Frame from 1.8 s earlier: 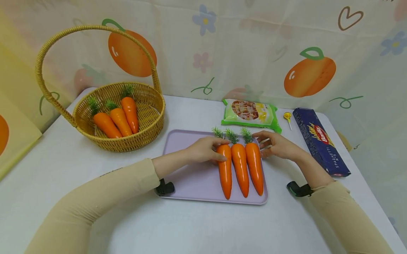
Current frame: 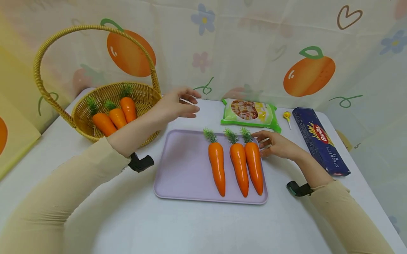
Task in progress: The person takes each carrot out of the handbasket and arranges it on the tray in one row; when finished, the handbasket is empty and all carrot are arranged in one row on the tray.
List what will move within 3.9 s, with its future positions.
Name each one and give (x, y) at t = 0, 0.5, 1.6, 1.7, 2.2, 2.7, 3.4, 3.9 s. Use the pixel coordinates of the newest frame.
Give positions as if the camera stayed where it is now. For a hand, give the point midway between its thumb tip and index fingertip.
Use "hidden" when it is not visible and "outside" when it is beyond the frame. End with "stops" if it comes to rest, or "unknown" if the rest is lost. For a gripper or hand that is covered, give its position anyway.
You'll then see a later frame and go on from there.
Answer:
left hand: (196, 104) (163, 73) (129, 76) (126, 77) (126, 90) (128, 100) (134, 104) (134, 103)

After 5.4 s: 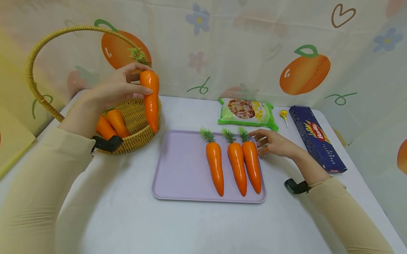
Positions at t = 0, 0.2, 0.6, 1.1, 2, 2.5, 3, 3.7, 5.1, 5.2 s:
orange toy carrot: (151, 99) (160, 103) (178, 120) (190, 143) (200, 164) (204, 165) stops
left hand: (149, 82) (159, 86) (178, 104) (191, 127) (201, 148) (204, 149) (205, 150) (202, 149) (176, 96) (170, 89)

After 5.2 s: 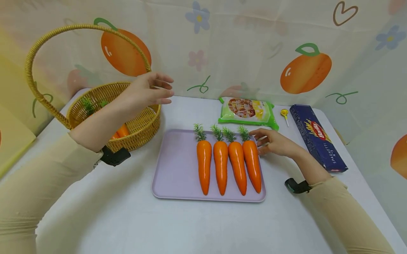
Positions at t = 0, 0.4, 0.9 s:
left hand: (170, 88) (149, 75) (119, 63)

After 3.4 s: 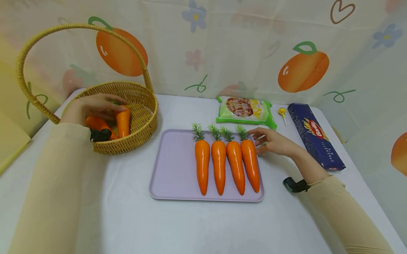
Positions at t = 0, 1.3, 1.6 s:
light orange toy carrot: (123, 122) (122, 117) (122, 102)
left hand: (126, 108) (126, 104) (123, 88)

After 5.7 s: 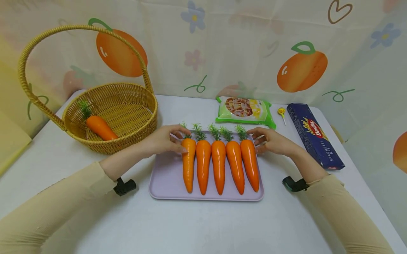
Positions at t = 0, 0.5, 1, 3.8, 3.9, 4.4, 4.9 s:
orange toy carrot: (101, 128) (101, 128) (101, 128) hidden (114, 126) (117, 125) (118, 125)
left hand: (185, 143) (181, 132) (175, 114) unknown

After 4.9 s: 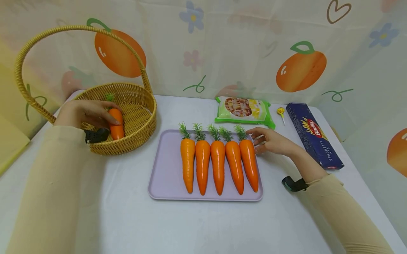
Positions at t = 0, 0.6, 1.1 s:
orange toy carrot: (116, 126) (116, 121) (117, 101)
left hand: (119, 118) (119, 112) (116, 89)

